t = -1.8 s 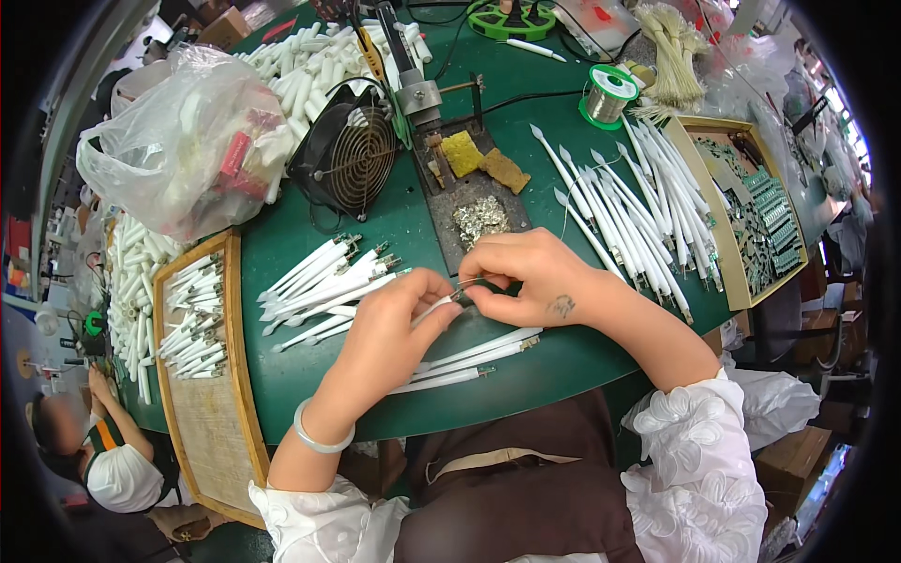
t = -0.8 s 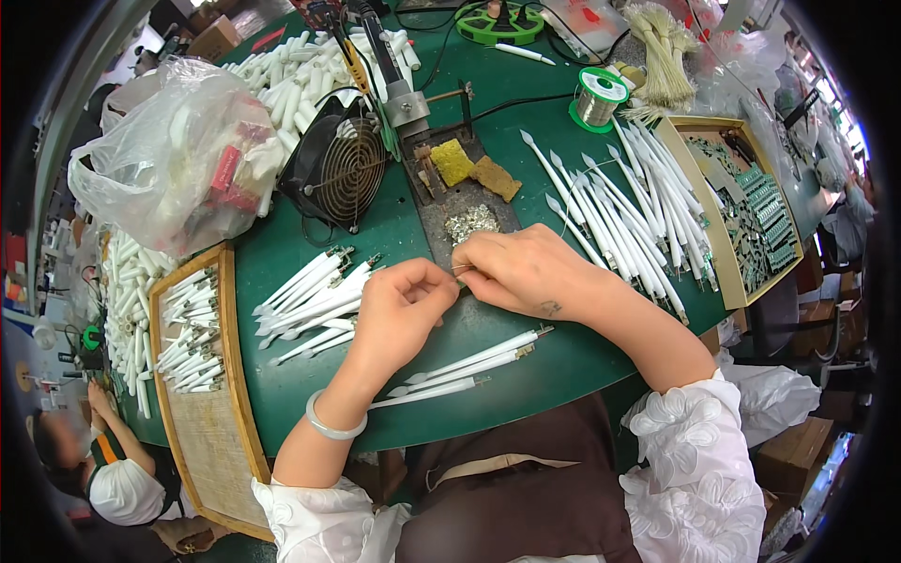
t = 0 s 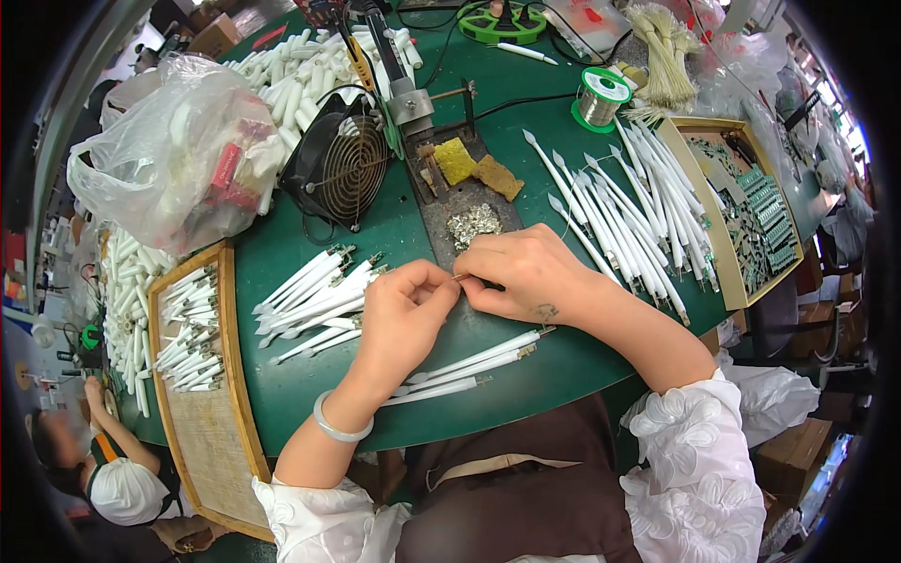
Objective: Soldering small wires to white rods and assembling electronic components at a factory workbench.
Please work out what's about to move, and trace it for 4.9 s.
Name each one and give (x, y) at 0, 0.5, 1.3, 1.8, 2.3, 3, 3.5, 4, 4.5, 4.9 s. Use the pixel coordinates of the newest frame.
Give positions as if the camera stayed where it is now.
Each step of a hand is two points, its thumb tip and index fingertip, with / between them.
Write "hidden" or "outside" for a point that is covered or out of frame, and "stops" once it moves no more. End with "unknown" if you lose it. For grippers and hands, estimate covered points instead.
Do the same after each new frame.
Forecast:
white rod with small circuit board: (428, 314) (427, 311) (420, 299) (426, 264) (426, 260) (430, 267) (427, 261) (417, 257) (407, 284) (348, 290)
thin solder wire: (462, 274) (462, 275) (471, 242) (466, 226) (464, 221) (464, 221) (462, 223) (463, 218) (476, 226) (478, 235)
left hand: (449, 288)/(450, 293) (449, 292)/(448, 287) (440, 269)/(443, 271) (441, 234)/(443, 236) (442, 227)/(440, 230) (447, 241)/(447, 243) (435, 227)/(440, 230) (432, 223)/(433, 224) (426, 251)/(423, 252) (375, 299)/(371, 290)
right hand: (473, 282)/(471, 274) (476, 281)/(474, 272) (475, 258)/(480, 240) (472, 234)/(482, 230) (471, 229)/(480, 224) (466, 231)/(470, 225) (466, 231)/(473, 227) (470, 228)/(477, 226) (481, 235)/(489, 233) (484, 242)/(492, 241)

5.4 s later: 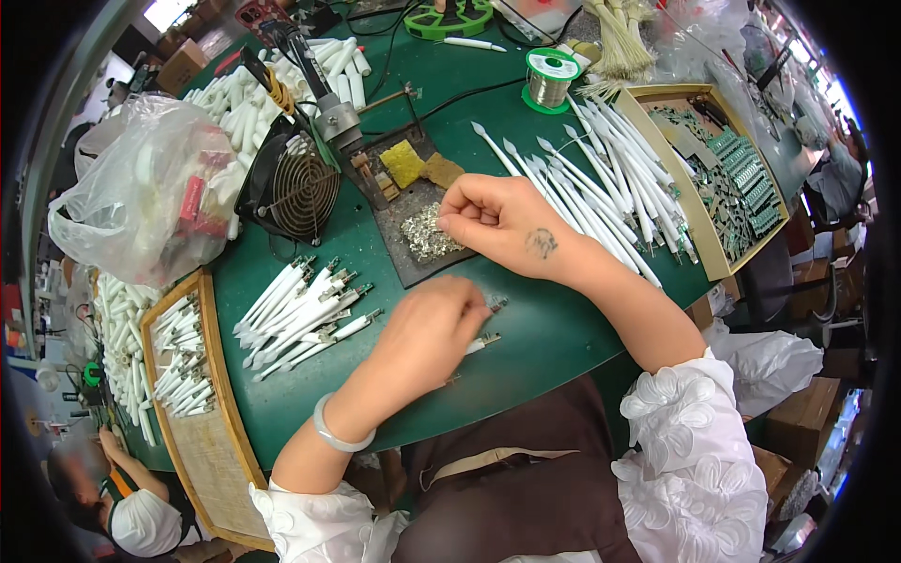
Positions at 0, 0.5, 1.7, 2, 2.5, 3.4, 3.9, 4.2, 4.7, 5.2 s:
white rod with small circuit board: (448, 331) (403, 306) (390, 289) (386, 274) (385, 268) (385, 265) (375, 272) (359, 297) (321, 314) hidden
white rod with small circuit board: (469, 348) (469, 348) (469, 348) (469, 348) (469, 348) (469, 348) (469, 348) (469, 348) (469, 348) (399, 321)
thin solder wire: (439, 217) (437, 247) (432, 229) (420, 225) (417, 222) (416, 222) (424, 218) (430, 230) (481, 310) (454, 249)
left hand: (479, 313)/(471, 307) (417, 268)/(424, 267) (402, 248)/(406, 252) (396, 238)/(398, 241) (394, 230)/(396, 236) (392, 229)/(396, 233) (376, 234)/(382, 242) (371, 263)/(373, 268) (340, 304)/(336, 296) (443, 296)/(438, 295)
right hand: (448, 226)/(454, 224) (443, 257)/(455, 254) (435, 233)/(445, 232) (430, 231)/(434, 229) (429, 230)/(432, 227) (424, 230)/(428, 227) (430, 225)/(438, 225) (436, 232)/(444, 233) (511, 334)/(508, 314) (469, 278)/(470, 272)

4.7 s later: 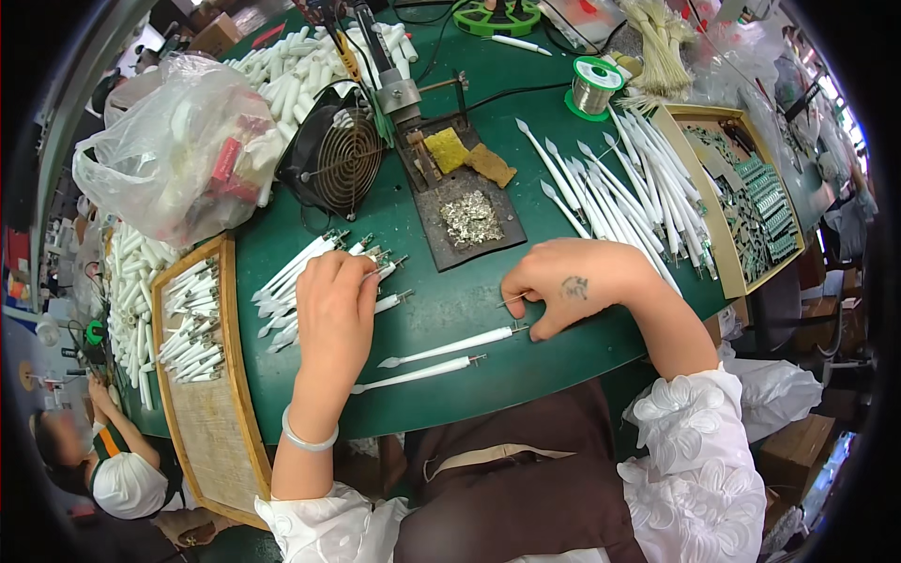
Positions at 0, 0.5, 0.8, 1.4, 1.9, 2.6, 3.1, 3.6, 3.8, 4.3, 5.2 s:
white rod with small circuit board: (453, 346) (430, 303) (431, 312) (427, 313) (425, 312) (425, 315) (425, 306) stops
thin solder wire: (510, 301) (491, 238) (485, 237) (479, 245) (478, 249) (472, 251) (466, 253) stops
left hand: (371, 281)/(369, 272) (476, 283)/(470, 282) (462, 260)/(466, 266) (457, 259)/(464, 267) (456, 257)/(461, 268) (460, 263)/(462, 271) (465, 271)/(461, 273) (453, 268)/(459, 272) stops
right hand: (536, 328)/(535, 308) (503, 268)/(505, 263) (496, 255)/(488, 244) (495, 255)/(485, 250) (493, 256)/(483, 253) (489, 260)/(482, 255) (479, 266)/(481, 255) stops

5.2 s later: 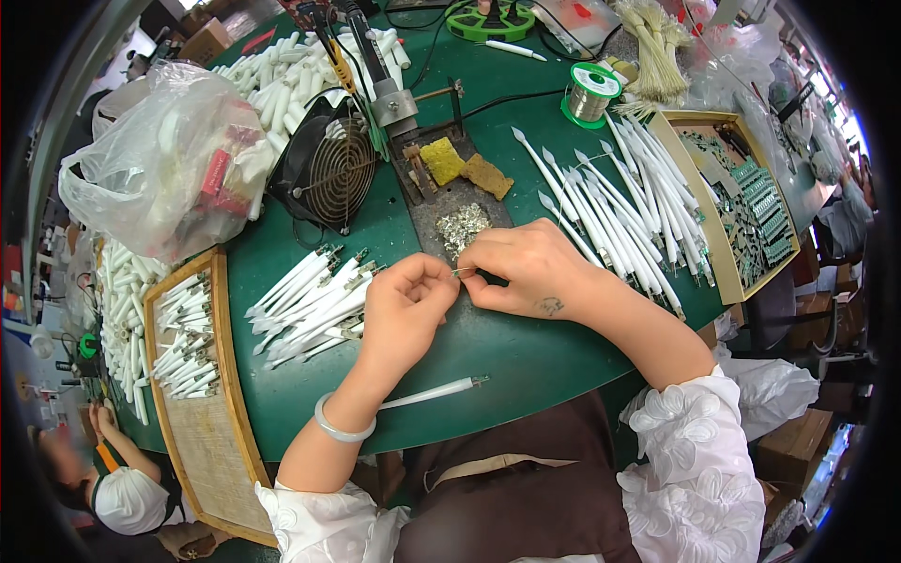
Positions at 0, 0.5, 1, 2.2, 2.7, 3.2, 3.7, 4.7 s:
white rod with small circuit board: (421, 315) (419, 306) (417, 283) hidden (406, 256) (391, 286) (316, 301) hidden
white rod with small circuit board: (424, 394) (424, 394) (424, 394) (424, 394) (424, 394) (424, 394) (424, 394) (412, 305)
thin solder wire: (462, 269) (462, 247) (462, 230) (455, 223) (453, 220) (467, 222) (468, 233) (474, 258)
left hand: (452, 283)/(453, 285) (440, 274)/(446, 278) (435, 246)/(437, 251) unknown
right hand: (475, 278)/(474, 269) (467, 268)/(469, 256) (467, 242)/(476, 235) (464, 233)/(465, 227) (462, 229)/(466, 223) (475, 230)/(480, 226) (475, 240)/(479, 236) (487, 271)/(483, 262)

